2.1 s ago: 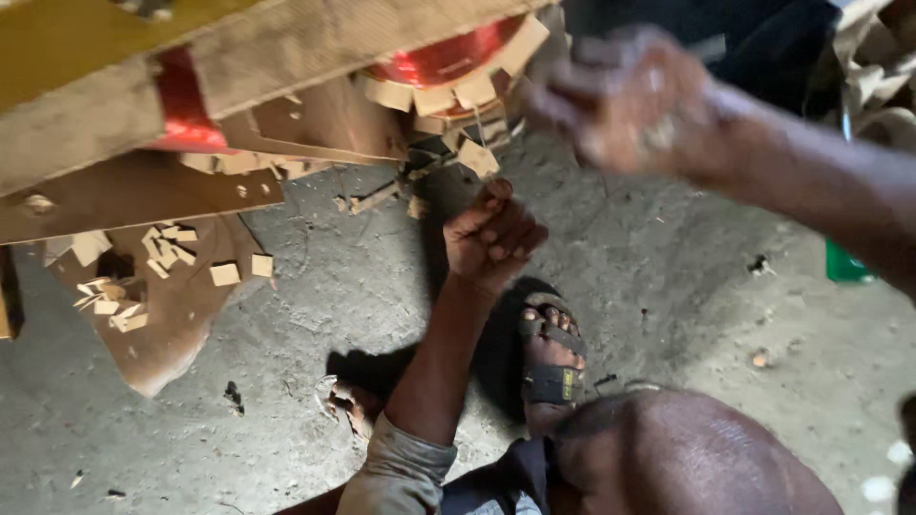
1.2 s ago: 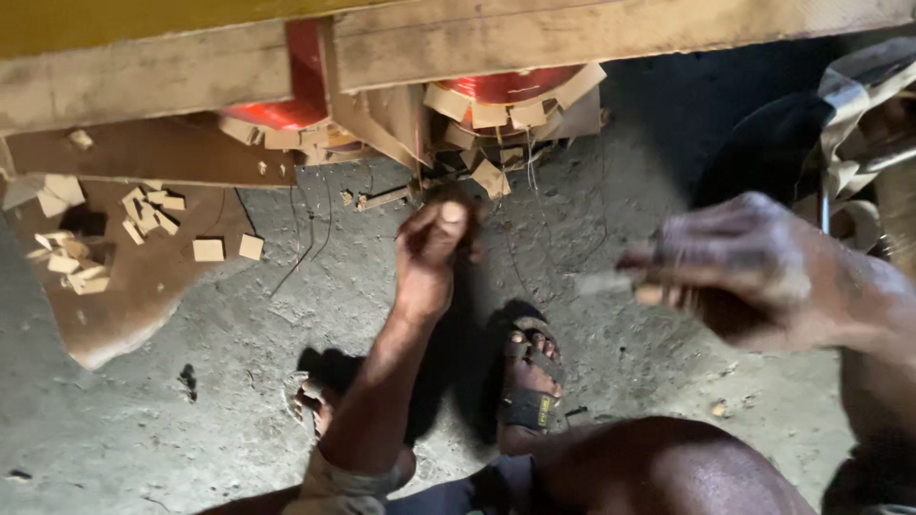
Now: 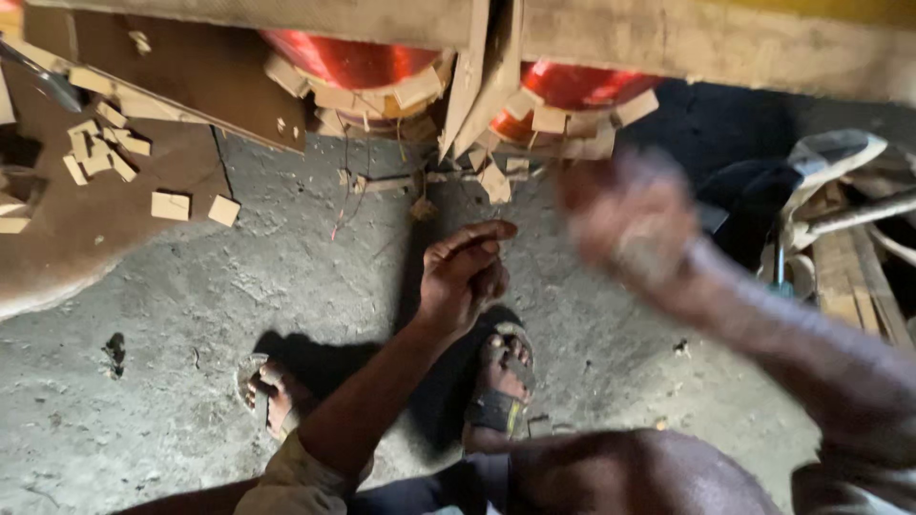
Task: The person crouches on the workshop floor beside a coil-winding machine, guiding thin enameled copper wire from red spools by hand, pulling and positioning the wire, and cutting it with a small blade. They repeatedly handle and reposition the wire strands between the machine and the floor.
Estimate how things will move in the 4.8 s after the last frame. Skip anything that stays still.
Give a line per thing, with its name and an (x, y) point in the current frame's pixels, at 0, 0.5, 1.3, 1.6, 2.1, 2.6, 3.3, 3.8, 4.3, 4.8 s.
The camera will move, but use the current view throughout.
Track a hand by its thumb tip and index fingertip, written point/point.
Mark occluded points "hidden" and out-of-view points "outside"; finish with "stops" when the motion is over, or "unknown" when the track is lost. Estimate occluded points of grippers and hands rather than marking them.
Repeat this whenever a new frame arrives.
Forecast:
small metal blade: (627, 200) (595, 235) (566, 220) (560, 220) (600, 186) (576, 246) (579, 182) (527, 257) (573, 218) (571, 207)
thin copper wire lead: (524, 172) (523, 177) (496, 182) (484, 184) (493, 161) (484, 175) (474, 186) (461, 189) (457, 181) (476, 184)
left hand: (490, 249)/(509, 233) (495, 248)/(511, 239) (468, 254)/(486, 259) (462, 256)/(479, 259) (462, 219)/(476, 212) (456, 249)/(471, 240) (446, 253)/(461, 251) (443, 260)/(460, 258) (434, 239)/(430, 231) (451, 246)/(467, 244)
right hand: (572, 210)/(554, 176) (552, 237)/(545, 218) (541, 239)/(528, 219) (537, 243)/(518, 217) (556, 208)/(547, 172) (571, 229)/(550, 188) (536, 207)/(521, 163) (515, 252)/(495, 210) (534, 240)/(528, 205) (537, 214)/(518, 184)

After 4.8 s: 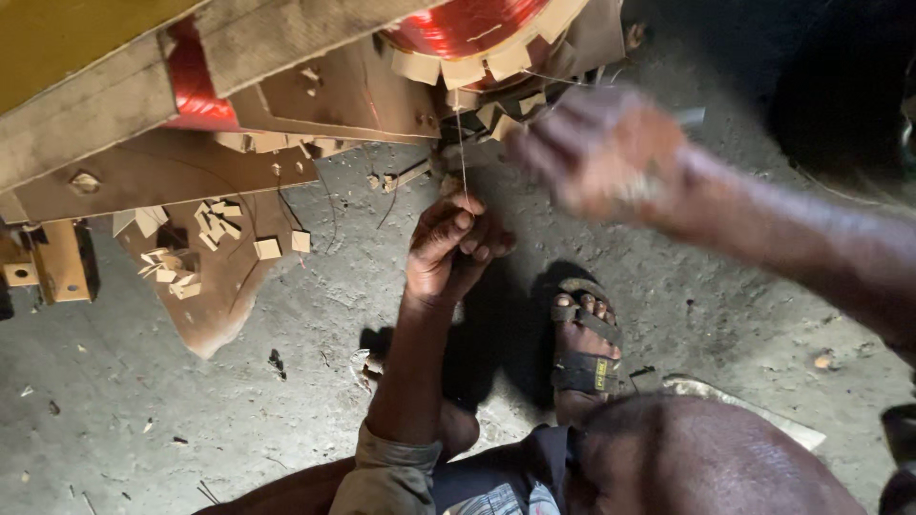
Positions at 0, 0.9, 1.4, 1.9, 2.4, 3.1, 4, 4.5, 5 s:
small metal blade: (590, 129) (571, 173) (545, 179) (580, 95) (566, 158) (582, 156) (548, 189) (577, 157) (572, 169)
thin copper wire lead: (461, 149) (466, 150) (459, 150) (464, 152) (445, 131) (465, 143) stops
left hand: (456, 221)/(472, 213) (464, 236)/(480, 230) (465, 237)/(477, 230) (469, 237)/(484, 230) (437, 193)/(432, 175) (461, 214)/(471, 206) (462, 232)/(475, 229) (458, 218)/(446, 209) (466, 215)/(472, 208)
right hand: (552, 151)/(516, 127) (530, 201)/(491, 159) (504, 155)/(485, 134) (537, 169)/(497, 131) (554, 152)/(536, 140) (574, 174)/(528, 136) (533, 145)/(502, 120) (559, 182)/(541, 160) (562, 160)/(531, 119)

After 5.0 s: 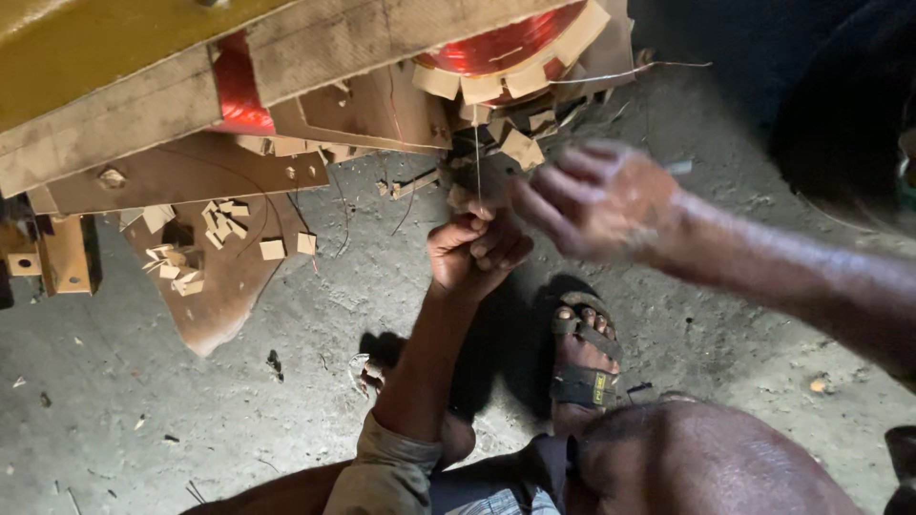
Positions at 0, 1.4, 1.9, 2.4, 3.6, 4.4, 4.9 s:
small metal blade: (580, 186) (579, 131) (584, 160) (582, 106) (584, 224) (618, 116) (594, 197)
left hand: (474, 225)/(481, 219) (468, 246)/(485, 242) (455, 207)/(450, 191) (473, 224)/(482, 216) (487, 240)/(485, 230) (471, 228)/(486, 214) (478, 229)/(489, 215)
right hand: (570, 177)/(542, 135) (537, 187)/(503, 155) (569, 168)/(567, 149) (551, 171)/(529, 140) (579, 227)/(533, 188) (576, 171)/(544, 132) (577, 198)/(544, 163)

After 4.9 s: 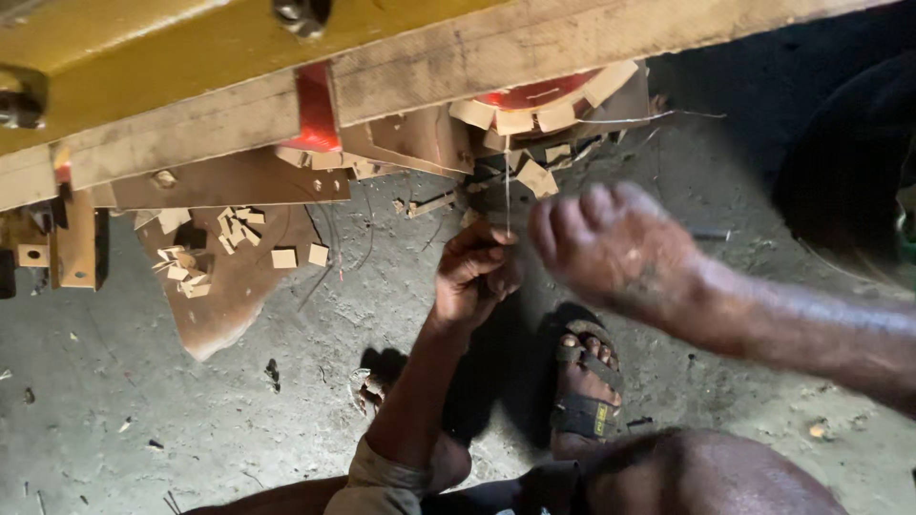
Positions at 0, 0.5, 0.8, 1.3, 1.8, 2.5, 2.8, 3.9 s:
small metal blade: (608, 232) (635, 212) (673, 153) (667, 59) (650, 136) (663, 184) (641, 220) (651, 163)
thin copper wire lead: (507, 186) (523, 163) (524, 164) hidden hidden hidden hidden hidden
thin copper wire lead: (439, 138) (439, 138) (468, 128) (514, 113) (525, 109) (525, 132) (516, 146) (460, 155)
left hand: (493, 254)/(504, 241) (475, 211)/(513, 205) (559, 250)/(569, 227) (556, 195)/(538, 149) (547, 190)/(573, 164) (542, 230)/(563, 222) (533, 240)/(553, 235) (434, 243)/(438, 226)
right hand: (593, 231)/(562, 195) (601, 224)/(600, 195) (640, 147)/(614, 117) (595, 68)/(574, 35) (640, 132)/(596, 86) (595, 175)/(553, 126) (597, 188)/(558, 146) (597, 192)/(583, 165)

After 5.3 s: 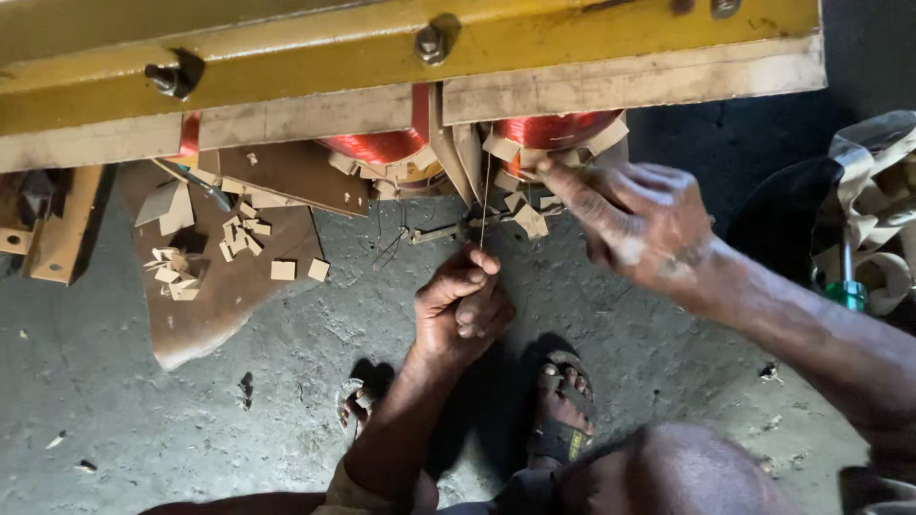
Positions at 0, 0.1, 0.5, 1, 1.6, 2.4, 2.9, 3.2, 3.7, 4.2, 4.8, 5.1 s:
small metal blade: (608, 196) (572, 231) (551, 257) (582, 155) (590, 202) (610, 197) (589, 152) (573, 150) (545, 232) (558, 162) (571, 256) (571, 263)
thin copper wire lead: (487, 189) (485, 186) (476, 190) (473, 212) (472, 192) (476, 184) (482, 184) (470, 195) (465, 185) (464, 199) (473, 184) (468, 187)
left hand: (472, 278)/(487, 268) (476, 275)/(485, 268) (473, 275)/(480, 273) (469, 278)/(475, 272) (473, 285)/(491, 284) (473, 265)/(447, 226) (489, 262)/(503, 250) (461, 268)/(471, 256) (457, 268)/(467, 260) (453, 269)/(465, 257) (469, 278)/(483, 278) (468, 285)/(478, 279)
right hand: (581, 224)/(538, 199) (556, 209)/(514, 220) (517, 225)/(491, 207) (523, 191)/(482, 175) (522, 236)/(473, 217) (590, 214)/(560, 167) (539, 175)/(506, 144) (512, 195)/(481, 184) (499, 213)/(480, 184) (529, 217)/(468, 226) (562, 185)/(506, 176) (535, 240)/(469, 223)

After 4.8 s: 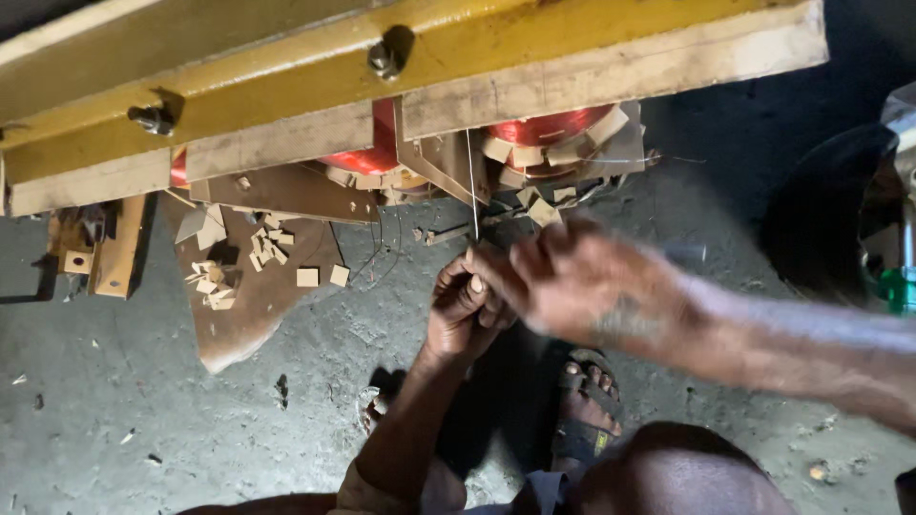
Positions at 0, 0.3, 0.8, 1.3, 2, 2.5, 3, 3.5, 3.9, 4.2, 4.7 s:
small metal blade: (580, 255) (575, 263) (596, 206) (569, 210) (542, 221) (550, 181) (581, 238) (590, 181) (589, 236) (584, 208) (571, 144)
thin copper wire lead: (472, 186) (468, 189) (451, 174) (467, 186) (462, 194) (461, 208) (473, 188) (472, 198) (458, 194) (463, 166) (471, 203)
left hand: (474, 283)/(488, 282) (474, 289)/(484, 282) (409, 236)/(402, 207) (477, 278)/(488, 270) (463, 286)/(473, 282) (456, 289)/(467, 281) (485, 280)/(492, 271) (478, 286)/(493, 282) (471, 288)/(474, 277) (452, 234)/(467, 225) (471, 275)/(477, 270)
right hand: (566, 180)/(505, 175) (537, 241)/(466, 228) (572, 244)/(523, 194) (509, 203)/(456, 203) (506, 231)/(485, 206) (495, 182)/(450, 175) (539, 212)/(489, 176) (560, 206)/(493, 199) (554, 271)/(490, 248) (559, 218)/(514, 184) (510, 185)/(473, 170)

